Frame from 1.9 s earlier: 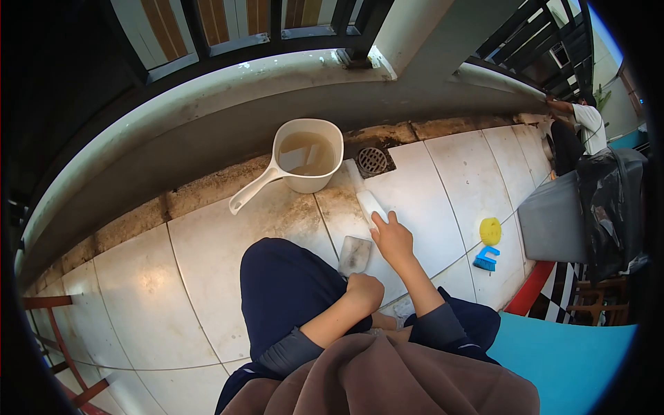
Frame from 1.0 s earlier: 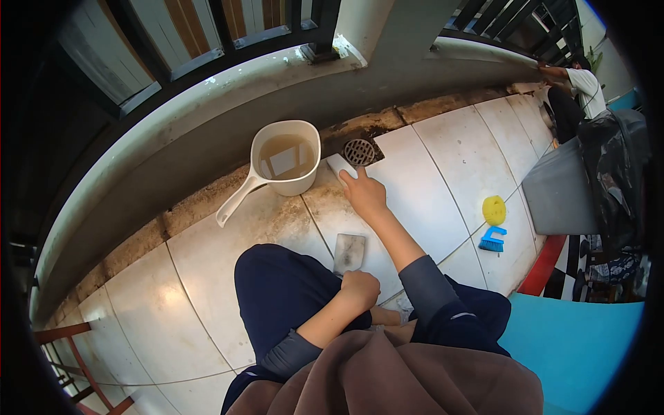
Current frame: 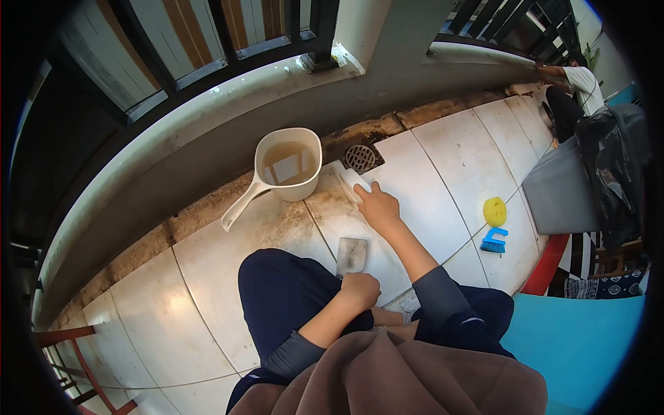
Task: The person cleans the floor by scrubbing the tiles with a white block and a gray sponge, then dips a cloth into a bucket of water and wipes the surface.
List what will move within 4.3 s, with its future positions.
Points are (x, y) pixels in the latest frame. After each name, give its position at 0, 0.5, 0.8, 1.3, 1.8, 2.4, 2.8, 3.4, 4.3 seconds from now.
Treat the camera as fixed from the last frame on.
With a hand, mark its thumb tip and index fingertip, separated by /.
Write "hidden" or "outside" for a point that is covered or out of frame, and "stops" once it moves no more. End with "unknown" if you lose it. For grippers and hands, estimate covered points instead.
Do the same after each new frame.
white cleaning block: (357, 185) (344, 159) (355, 176) (372, 205) (375, 209) (394, 245) (374, 207) (365, 189) (357, 180)
left hand: (380, 295)/(366, 295) (380, 293)/(366, 294) (382, 296)/(367, 296) (380, 294)/(365, 294) (380, 304)/(369, 300) (375, 297)/(366, 283) (383, 311)/(372, 305) (386, 305)/(373, 302) (387, 305)/(373, 302)
right hand: (363, 205)/(359, 191) (347, 176)/(344, 161) (359, 197)/(356, 182) (376, 227)/(375, 214) (380, 229)/(378, 215) (395, 268)/(397, 257) (380, 227)/(376, 214) (370, 208)/(366, 196) (362, 200)/(357, 187)

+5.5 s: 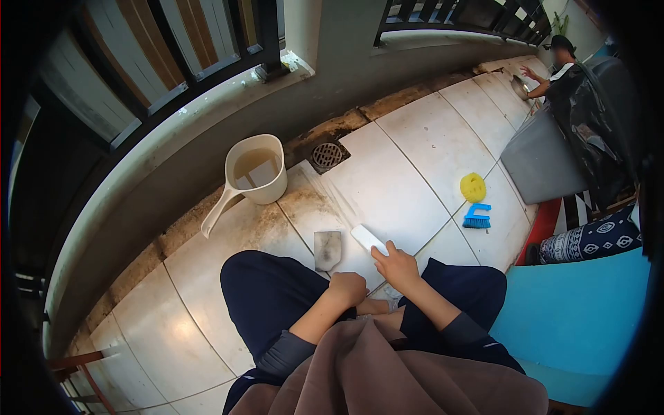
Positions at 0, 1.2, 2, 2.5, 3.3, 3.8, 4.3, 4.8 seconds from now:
white cleaning block: (369, 241) (384, 256) (343, 210) (340, 201) (379, 253) (324, 174) (373, 244) (334, 185)
right hand: (379, 264)/(375, 252) (391, 279)/(388, 266) (351, 231)/(346, 218) (348, 222)/(343, 211) (387, 277)/(384, 263) (331, 193)/(327, 180) (379, 269)/(378, 254) (344, 205)/(340, 192)

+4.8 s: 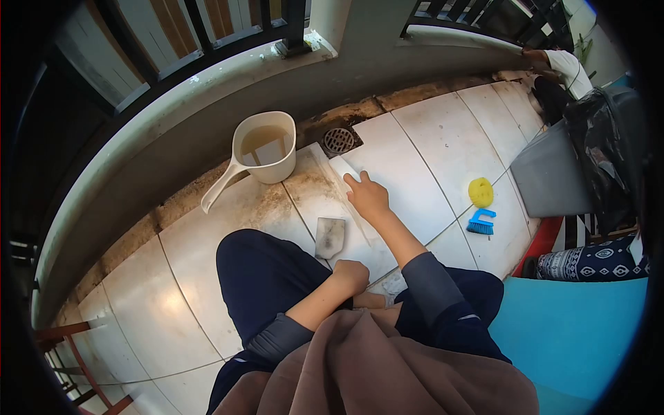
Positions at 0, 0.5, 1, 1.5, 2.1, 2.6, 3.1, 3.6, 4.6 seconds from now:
white cleaning block: (344, 171) (383, 241) (370, 193) (434, 249) stops
folded whitish cloth: (392, 284) (392, 284) (392, 284) (392, 284) (398, 281) (381, 256) (372, 232) (346, 173) (378, 227)
right hand: (352, 193)/(349, 180) (388, 265)/(388, 252) (377, 214)/(380, 199) (437, 263)/(442, 246) (402, 275)/(406, 271) (386, 273)/(385, 255) (363, 261)/(364, 230) (336, 199)/(338, 173) (369, 255)/(370, 227)

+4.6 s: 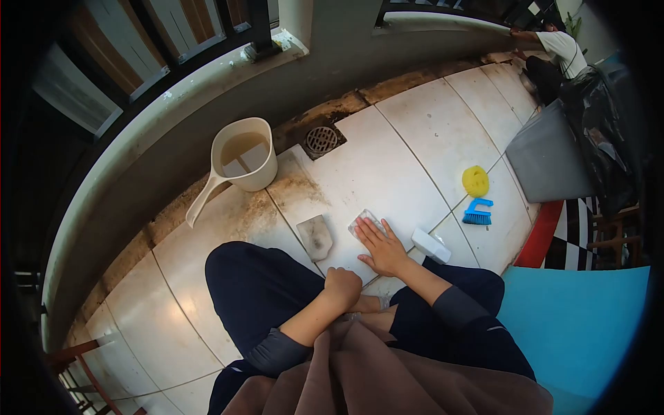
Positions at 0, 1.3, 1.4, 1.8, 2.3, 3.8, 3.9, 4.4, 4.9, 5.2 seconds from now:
folded whitish cloth: (366, 227) (358, 217) (345, 194) (358, 215) (374, 241) (344, 152) (348, 164) (367, 234) (326, 164) (328, 172)
right hand: (359, 257)/(358, 228) (349, 248)/(351, 216) (335, 222)/(337, 192) unknown

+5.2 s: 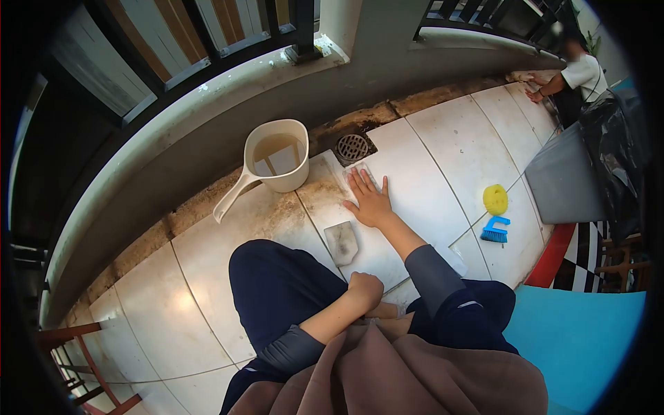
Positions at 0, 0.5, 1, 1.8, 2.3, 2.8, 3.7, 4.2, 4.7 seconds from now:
dirty gray sponge: (341, 243) (341, 243) (341, 243) (341, 243) (341, 243) (341, 243) (364, 273) (344, 256) (320, 249)
folded whitish cloth: (358, 180) (360, 195) (328, 154) (329, 155) (330, 155) (354, 186) (397, 246) (350, 174) (399, 254)
left hand: (378, 297)/(368, 296) (376, 300)/(372, 299) (375, 299)/(374, 298) (374, 300)/(373, 299) (375, 300)/(374, 300) (375, 302)/(374, 300) (377, 299)/(372, 298) (367, 283)/(364, 275) (377, 290)/(367, 281)

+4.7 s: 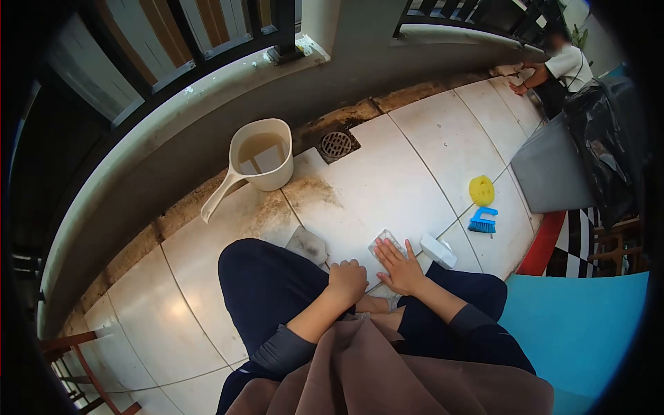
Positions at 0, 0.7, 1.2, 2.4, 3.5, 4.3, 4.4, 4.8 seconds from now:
folded whitish cloth: (386, 247) (337, 175) (377, 233) (377, 226) (368, 223) (391, 250) (391, 252) (354, 178)
left hand: (365, 284)/(356, 275) (362, 289)/(357, 288) stops
right hand: (379, 274)/(377, 247) (327, 198)/(330, 173) (365, 261)/(368, 232) (367, 257)/(369, 227) (359, 251)/(359, 223) (381, 280)/(382, 251) (381, 282)/(382, 253) (341, 201)/(347, 175)

